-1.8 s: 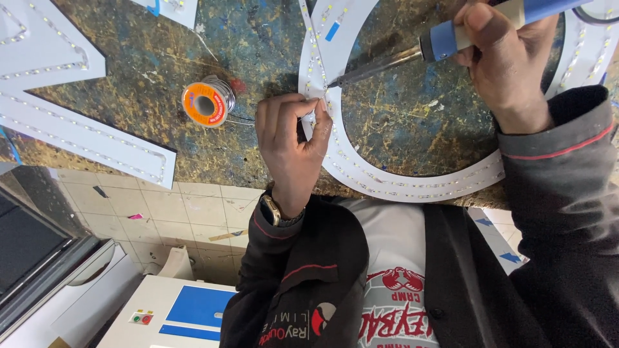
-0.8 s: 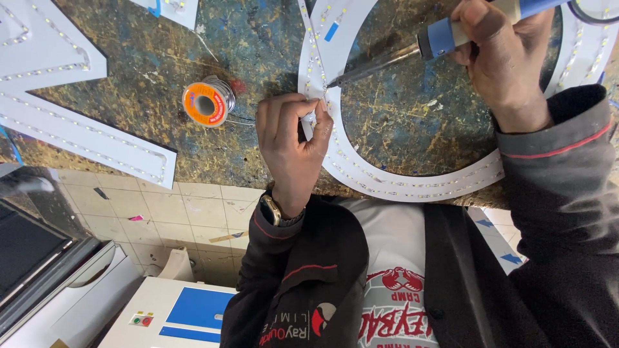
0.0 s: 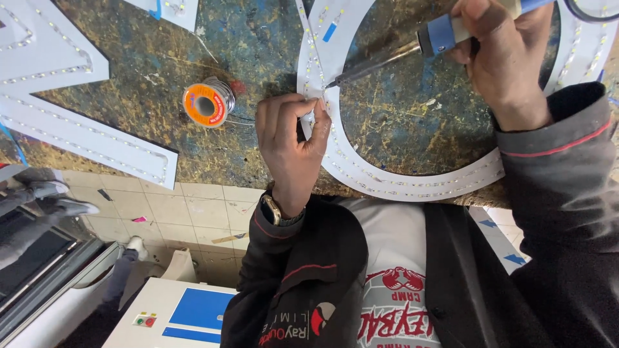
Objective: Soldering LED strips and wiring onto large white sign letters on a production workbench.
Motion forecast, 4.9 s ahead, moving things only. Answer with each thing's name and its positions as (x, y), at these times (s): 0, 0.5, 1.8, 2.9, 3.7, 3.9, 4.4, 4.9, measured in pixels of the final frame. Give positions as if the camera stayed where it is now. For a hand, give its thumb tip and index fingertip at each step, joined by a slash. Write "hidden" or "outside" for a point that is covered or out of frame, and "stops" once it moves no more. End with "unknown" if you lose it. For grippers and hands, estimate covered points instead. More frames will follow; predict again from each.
right hand: (473, 2)/(472, 23) (467, 6)/(464, 27) (473, 5)/(462, 25) (479, 3)/(468, 14) (461, 11)/(459, 21) (463, 27)/(460, 21) (468, 15)/(466, 15) (471, 10)/(468, 14)

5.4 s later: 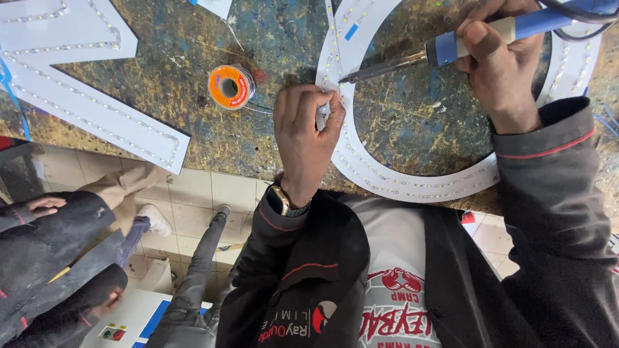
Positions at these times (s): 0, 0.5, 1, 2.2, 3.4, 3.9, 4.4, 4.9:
blue-handled soldering iron: (466, 43) (466, 52) (472, 42) (471, 38) (491, 21) (475, 35) (467, 45) (468, 40)
solder wire on orange spool: (260, 109) (260, 109) (260, 110) (246, 111) (252, 97) (255, 103) stops
left hand: (334, 96)/(326, 102) (334, 97)/(326, 100) (330, 99)/(323, 99) (315, 57)/(308, 44) (310, 94)/(312, 75) (312, 98)/(311, 91) (311, 95)/(313, 87) (320, 96)/(318, 89)
right hand: (474, 29)/(467, 33) (470, 40)/(470, 36) (480, 23)/(475, 29) (472, 25)/(469, 24) outside/(488, 11) (482, 9)/(478, 25) (471, 21)/(472, 31) (475, 16)/(471, 28)

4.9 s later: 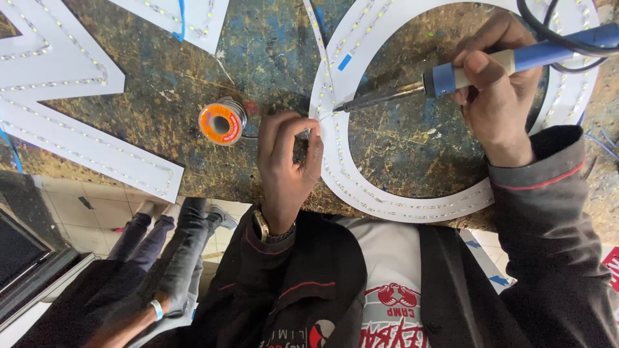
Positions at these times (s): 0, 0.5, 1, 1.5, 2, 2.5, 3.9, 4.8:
right hand: (471, 53)/(467, 60) (470, 54)/(467, 61) (466, 54)/(465, 61) (466, 52)/(462, 59) (462, 51)/(458, 61) (459, 47)/(453, 57) (457, 44)/(448, 51) (458, 43)/(450, 50)

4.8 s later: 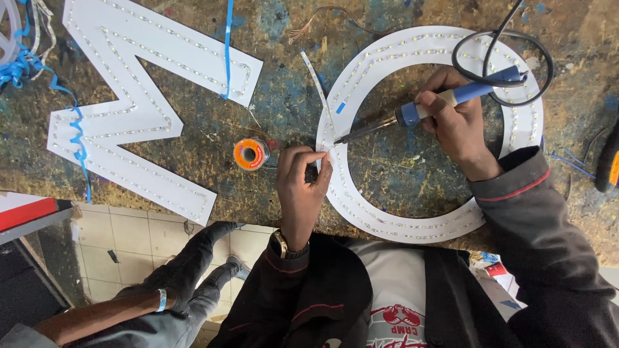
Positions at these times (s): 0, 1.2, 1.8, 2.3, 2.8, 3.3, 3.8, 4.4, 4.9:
blue-handled soldering iron: (427, 108) (427, 110) (427, 111) (428, 108) (434, 108) (431, 108) (430, 106) (450, 92) (510, 26)
solder wire on orange spool: (270, 167) (272, 168) (273, 167) (272, 167) (272, 167) (272, 168) (272, 168) (259, 177) (248, 198)
left hand: (326, 159)/(324, 156) (329, 159)/(323, 154) (330, 158)/(324, 154) (325, 162)/(320, 159) (327, 161)/(321, 158) (328, 161)/(323, 157) (327, 158)/(326, 153) (303, 165)/(306, 159) (308, 192)/(311, 187)
right hand: (423, 92)/(420, 98) (423, 96)/(424, 105) (425, 97)/(425, 105) (431, 96)/(429, 100) (437, 92)/(434, 99) (434, 97)/(431, 102) (427, 93)/(422, 100) (455, 75)/(448, 81) (534, 6)/(515, 37)

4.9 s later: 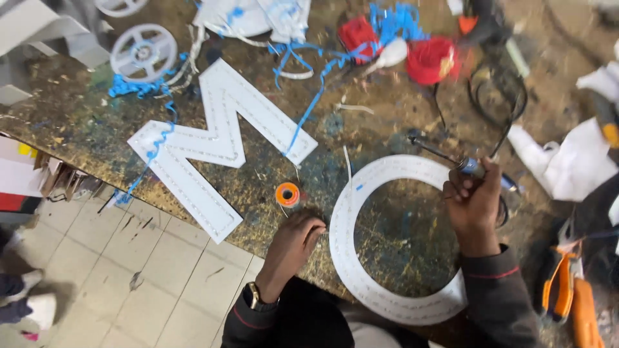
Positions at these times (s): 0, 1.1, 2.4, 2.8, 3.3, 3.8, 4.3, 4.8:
short white LED strip: (348, 166) (351, 163) (369, 175) (376, 178) (378, 176) (380, 175) (380, 182) (380, 175)
solder wire on orange spool: (285, 214) (298, 203) stops
left hand: (322, 232)/(324, 231) (355, 175)/(351, 173) (355, 197)/(358, 187) (355, 201)/(358, 194) (355, 195)/(364, 182) (356, 196)/(367, 182) (356, 195)/(366, 184) (355, 197)/(348, 193)
right hand: (481, 160)/(472, 173) (471, 159)/(463, 158) (475, 163)/(466, 161) stops

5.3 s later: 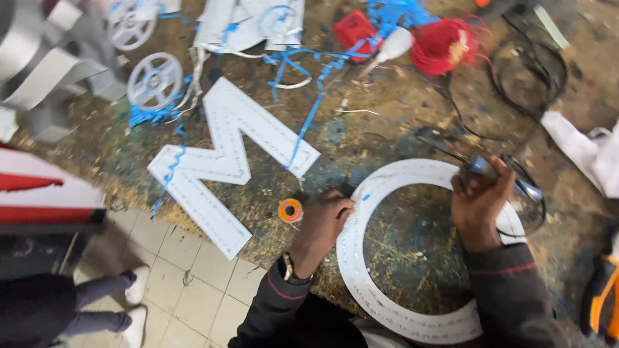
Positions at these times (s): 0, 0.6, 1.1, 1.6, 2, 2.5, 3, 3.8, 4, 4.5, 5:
short white LED strip: (378, 183) (378, 183) (390, 197) (384, 196) (383, 192) (386, 190) (385, 185) (391, 185) (393, 183) (400, 177) (400, 175)
left hand: (354, 212)/(354, 207) (355, 212)/(358, 207) (359, 213)/(362, 208) (357, 211)/(360, 207) (359, 212)/(362, 206) (360, 209)/(362, 203) (364, 212)/(370, 199) (376, 197)/(384, 188) (382, 189)/(382, 181) (388, 182)/(382, 186) (391, 193)/(392, 187)
right hand: (495, 160)/(484, 173) (500, 163)/(488, 163) (498, 164)/(488, 162) (497, 165)/(487, 161) (495, 165)/(486, 164) (493, 165)/(485, 163) (493, 163)/(484, 165) (491, 161)/(484, 162) (490, 161)/(483, 162) (493, 161)/(486, 162) (495, 162)/(489, 160)

